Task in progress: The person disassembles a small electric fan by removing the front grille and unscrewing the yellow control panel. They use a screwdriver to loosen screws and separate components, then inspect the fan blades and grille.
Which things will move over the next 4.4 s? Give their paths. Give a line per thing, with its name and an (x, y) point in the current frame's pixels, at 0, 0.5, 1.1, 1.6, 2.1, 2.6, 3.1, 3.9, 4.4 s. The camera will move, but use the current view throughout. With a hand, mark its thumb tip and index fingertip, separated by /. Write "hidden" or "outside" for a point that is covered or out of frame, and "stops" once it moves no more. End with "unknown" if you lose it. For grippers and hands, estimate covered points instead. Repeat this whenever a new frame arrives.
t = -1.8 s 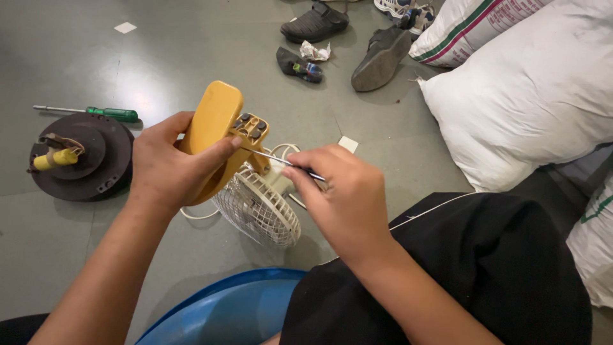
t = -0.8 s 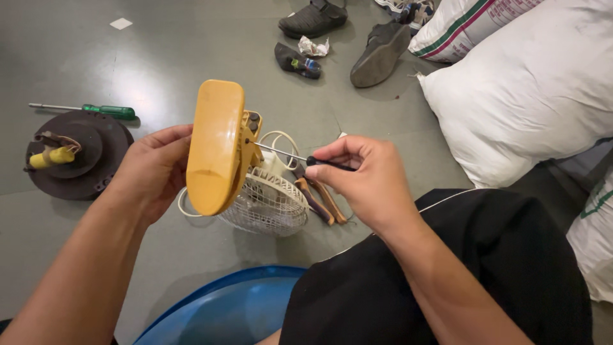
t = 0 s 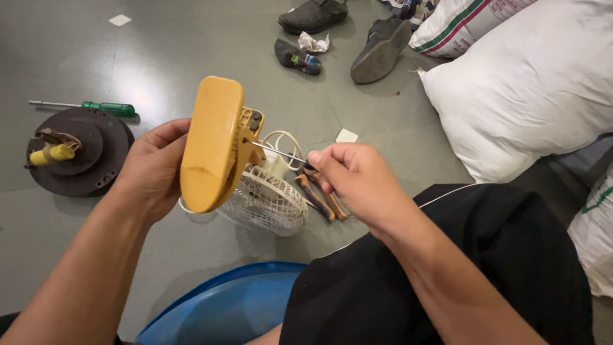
small white fan with yellow clamp: (237, 159) (251, 159) (229, 154) (232, 158) (235, 159) (235, 162) (235, 161) (240, 162) (243, 162)
black-handled screwdriver: (305, 163) (311, 142) (288, 158) (289, 174) (295, 165) (292, 175) (293, 170) (298, 173) (303, 181)
left hand: (196, 129)/(206, 126) (234, 125)/(218, 133) (226, 137)/(201, 116) (228, 142)/(208, 117) (228, 145)/(209, 117) (232, 147)/(212, 116) (231, 146)/(211, 117) (236, 146)/(216, 117) (239, 147)/(219, 120)
right hand: (307, 156)/(308, 167) (309, 150)/(318, 142) (287, 169)/(295, 154) (297, 167)/(287, 185) (293, 176)/(313, 171) (298, 168)/(305, 183) (289, 174)/(306, 184) (291, 181)/(308, 171) (303, 164)/(299, 186)

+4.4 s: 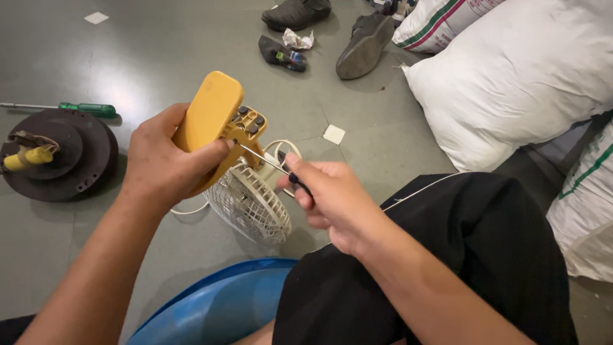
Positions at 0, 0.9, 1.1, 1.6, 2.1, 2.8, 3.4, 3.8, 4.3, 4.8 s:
black-handled screwdriver: (290, 176) (288, 178) (287, 181) (294, 177) (298, 170) (283, 171) (285, 181) (284, 172) (274, 175) (279, 171)
left hand: (224, 144)/(203, 117) (175, 114)/(197, 121) (181, 128)/(196, 129) (189, 127)/(204, 137) (188, 114)/(205, 125) (210, 108)/(199, 119) (231, 127)/(204, 120) (227, 126)/(201, 119) (227, 128)/(202, 120) (219, 124)/(196, 125)
right hand: (290, 159)/(286, 182) (294, 168)/(296, 186) (292, 171)/(296, 188) (300, 164)/(302, 184) (300, 160)/(302, 177) (271, 179)/(283, 169) (288, 169)/(280, 183) (275, 179)/(290, 176) (277, 176)/(287, 186) (274, 184)/(290, 175)

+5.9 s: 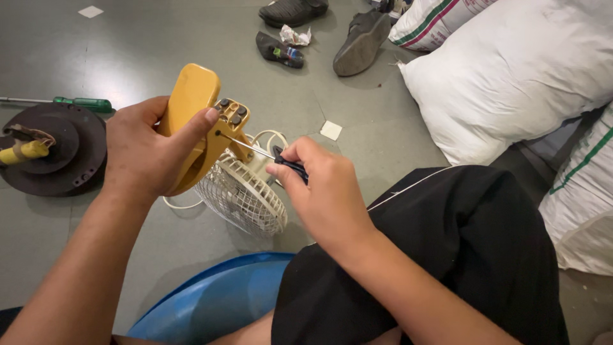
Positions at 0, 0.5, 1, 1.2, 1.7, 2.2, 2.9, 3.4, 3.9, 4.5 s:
black-handled screwdriver: (278, 160) (273, 174) (276, 163) (274, 165) (279, 167) (276, 161) (275, 159) (271, 155) (273, 169) (273, 162)
right hand: (270, 168)/(286, 162) (276, 161)/(271, 186) (265, 172)/(281, 164) (274, 160)/(281, 175) (277, 173)/(283, 162) (273, 165)/(284, 161) (273, 170)/(281, 158) (271, 171)/(279, 153) (276, 165)/(283, 179) (274, 171)/(281, 172)

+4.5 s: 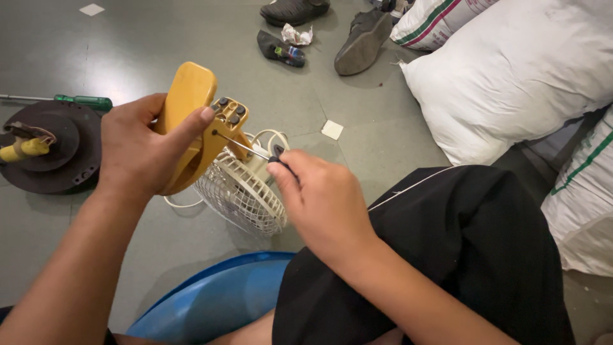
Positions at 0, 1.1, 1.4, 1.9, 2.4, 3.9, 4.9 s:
small white fan with yellow clamp: (212, 149) (223, 141) (199, 162) (197, 169) (182, 185) (171, 196) (190, 205)
black-handled screwdriver: (273, 161) (279, 156) (262, 170) (266, 173) (251, 186) (225, 213) (237, 165)
left hand: (211, 113)/(186, 109) (173, 100)/(202, 116) (141, 79)/(181, 110) (156, 82)/(187, 124) (147, 100)/(188, 110) (197, 117)/(183, 139) (209, 72)/(196, 121)
right hand: (274, 171)/(281, 172) (279, 167)/(293, 161) (267, 181)/(280, 173) (270, 183)/(281, 175) (258, 195)/(269, 184) (236, 223)/(244, 209) (204, 160)/(218, 176)

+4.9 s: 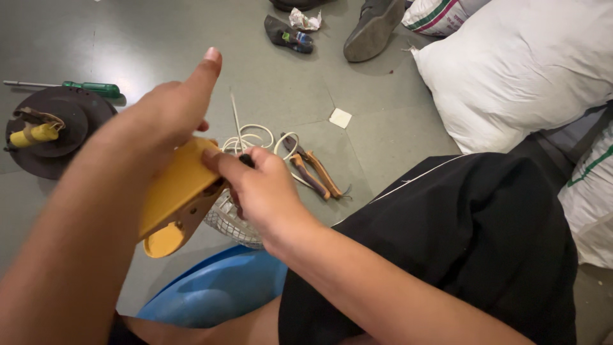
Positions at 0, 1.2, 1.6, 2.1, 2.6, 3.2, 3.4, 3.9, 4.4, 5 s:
small white fan with yellow clamp: (196, 196) (205, 141) (201, 141) (206, 144) (206, 144) (204, 144) (203, 144) (204, 144) (205, 143) (204, 148)
black-handled screwdriver: (244, 155) (246, 159) (262, 160) (263, 158) (264, 158) (261, 159) (262, 162) (258, 160) (264, 152) (252, 139)
left hand: (215, 57)/(202, 110) (174, 77)/(192, 123) (164, 74)/(192, 115) (170, 79)/(191, 123) (171, 79)/(191, 121) (170, 77)/(190, 116) (168, 75)/(189, 112) (168, 78)/(186, 122) (173, 78)/(189, 123) (212, 118)/(196, 122)
right hand: (210, 150)/(224, 167) (240, 165)/(235, 165) (256, 166)/(243, 136) (260, 167)/(247, 138) (257, 162)/(241, 142) (259, 163)/(243, 143) (259, 166)/(243, 145) (260, 161)/(239, 146) (254, 160)/(243, 136) (213, 137)/(222, 123)

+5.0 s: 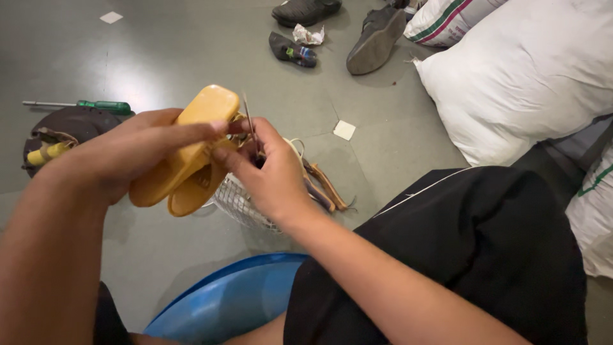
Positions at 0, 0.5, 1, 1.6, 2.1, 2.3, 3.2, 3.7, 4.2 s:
small white fan with yellow clamp: (213, 161) (224, 167) (226, 167) (230, 160) (233, 163) (232, 165) (230, 162) (216, 150) (215, 153)
black-handled screwdriver: (258, 152) (255, 146) (256, 145) (268, 149) (260, 146) (266, 149) (266, 149) (245, 184) (248, 191)
left hand: (220, 134)/(205, 136) (227, 154)/(193, 109) (224, 154)/(198, 110) (230, 146)/(197, 108) (236, 149)/(202, 107) (236, 152)/(202, 102) (234, 152)/(194, 114) (208, 143)/(176, 102) (209, 143)/(179, 101)
right hand: (221, 151)/(230, 137) (236, 151)/(237, 140) (241, 152)/(244, 141) (241, 145)/(242, 133) (245, 144)/(248, 133) (244, 142)/(246, 133) (250, 148)/(254, 131) (242, 182)/(223, 153) (235, 161)/(219, 143)

